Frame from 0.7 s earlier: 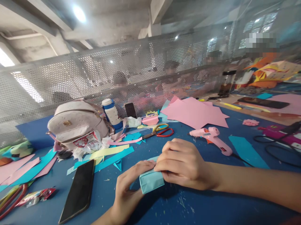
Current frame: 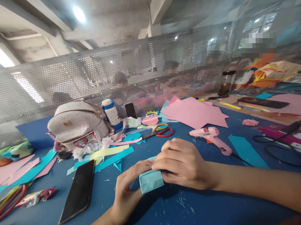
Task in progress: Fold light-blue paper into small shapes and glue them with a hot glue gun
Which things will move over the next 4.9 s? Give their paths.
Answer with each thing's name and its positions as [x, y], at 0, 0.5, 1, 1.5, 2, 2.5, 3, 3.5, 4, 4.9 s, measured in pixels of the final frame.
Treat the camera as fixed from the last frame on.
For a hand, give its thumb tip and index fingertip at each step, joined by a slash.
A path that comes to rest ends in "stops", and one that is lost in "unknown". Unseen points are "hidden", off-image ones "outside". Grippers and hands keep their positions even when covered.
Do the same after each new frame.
light-blue folded paper: [151, 180] [150, 178] [150, 178] [152, 179] [149, 174] [150, 176] [149, 175] [143, 170] stops
left hand: [153, 183]/[153, 168] [150, 179]/[152, 166] [151, 179]/[154, 168] [149, 182]/[154, 169] [153, 177]/[151, 165] [153, 179]/[152, 166] [148, 178]/[150, 165] [141, 172]/[144, 158] [142, 172]/[143, 158] [144, 175]/[144, 158]
right hand: [160, 168]/[154, 167] [159, 171]/[152, 165] [162, 173]/[151, 169] [159, 171]/[150, 166] [153, 160]/[151, 162] [150, 169]/[148, 167] [152, 168]/[150, 165] [153, 161]/[150, 160] [153, 158]/[151, 160] [150, 175]/[147, 162]

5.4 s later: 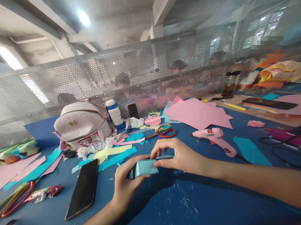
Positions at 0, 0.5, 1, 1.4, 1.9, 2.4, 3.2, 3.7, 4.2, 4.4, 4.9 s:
left hand: [150, 171]/[148, 158] [148, 166]/[146, 153] [141, 158]/[149, 152] [145, 158]/[151, 157] [151, 162]/[155, 160] [150, 162]/[155, 161] [150, 163]/[155, 160] [149, 162]/[154, 158] [147, 161]/[153, 158] [147, 162]/[153, 157] [149, 162]/[151, 160]
right hand: [154, 165]/[152, 160] [157, 157]/[155, 157] [157, 154]/[155, 156] [156, 157]/[154, 159] [156, 156]/[154, 158] [155, 162]/[153, 161] [156, 158]/[153, 159] stops

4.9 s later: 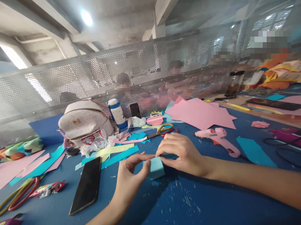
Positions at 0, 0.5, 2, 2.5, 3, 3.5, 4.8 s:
light-blue folded paper: [156, 167] [156, 167] [155, 166] [157, 167] [162, 177] [159, 172] [154, 160]
left hand: [152, 160]/[155, 158] [151, 157]/[149, 162] [158, 164]/[155, 157] [157, 165]/[155, 156] [160, 169]/[159, 160] [155, 163]/[154, 156] [137, 150]/[145, 151]
right hand: [160, 154]/[158, 156] [158, 154]/[158, 156] [159, 154]/[156, 154] [158, 152]/[157, 153] [162, 155]/[159, 158] [159, 151]/[161, 154] [166, 137]/[155, 136]

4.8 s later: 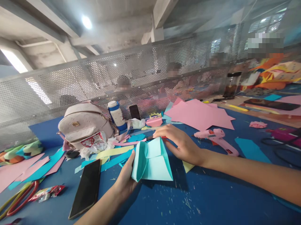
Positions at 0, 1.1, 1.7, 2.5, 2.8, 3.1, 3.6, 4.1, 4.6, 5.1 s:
light-blue folded paper: [153, 161] [156, 184] [154, 185] [154, 185] [155, 185] [155, 178] [154, 181] stops
left hand: [137, 151]/[144, 153] [146, 156]/[148, 159] [148, 162]/[149, 154] [148, 162]/[150, 154] [145, 160]/[150, 152] [163, 192]/[163, 182] [171, 210]/[161, 177] [169, 208]/[161, 178] stops
right hand: [164, 139]/[154, 138] [166, 167]/[164, 172] [172, 173]/[158, 173] [171, 173]/[159, 172] [174, 174]/[162, 174] [173, 173]/[165, 174] [173, 174]/[165, 175] [170, 171]/[166, 171] [173, 177]/[163, 175] [172, 177]/[163, 174]

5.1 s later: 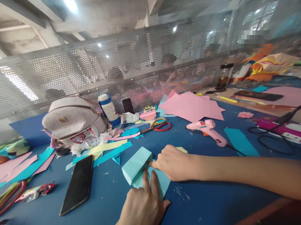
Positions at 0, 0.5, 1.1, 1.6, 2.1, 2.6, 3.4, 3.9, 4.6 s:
light-blue folded paper: [145, 173] [148, 176] [145, 169] [145, 151] [145, 155] [151, 153] [151, 163] [151, 166] [154, 172]
left hand: [159, 197]/[153, 171] [137, 170]/[144, 157] [132, 158]/[138, 147] [135, 169]/[142, 153] [136, 166]/[141, 150] [142, 158]/[137, 136] [141, 164]/[144, 145] [141, 169]/[146, 149] [143, 180]/[149, 155]
right hand: [164, 167]/[155, 166] [164, 165]/[159, 166] [160, 175]/[158, 181] [155, 141]/[149, 147] [154, 164]/[150, 155] [147, 147]/[148, 149] [144, 162]/[142, 165] [146, 167]/[148, 170] [145, 170]/[145, 174]

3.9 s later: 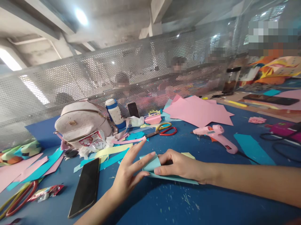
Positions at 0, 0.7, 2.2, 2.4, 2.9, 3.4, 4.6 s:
light-blue folded paper: [159, 171] [163, 178] [154, 175] [150, 174] [142, 156] [138, 154] [145, 175]
left hand: [149, 174]/[154, 154] [152, 186]/[157, 160] [158, 178]/[152, 174] [154, 172]/[153, 171] [149, 160]/[149, 167] [142, 160]/[145, 162] [139, 161]/[149, 163]
right hand: [155, 173]/[156, 176] [154, 175]/[153, 180] [158, 159]/[156, 161] [151, 159]/[143, 150] [156, 165]/[151, 159] [155, 159]/[151, 155] [154, 172]/[149, 165]

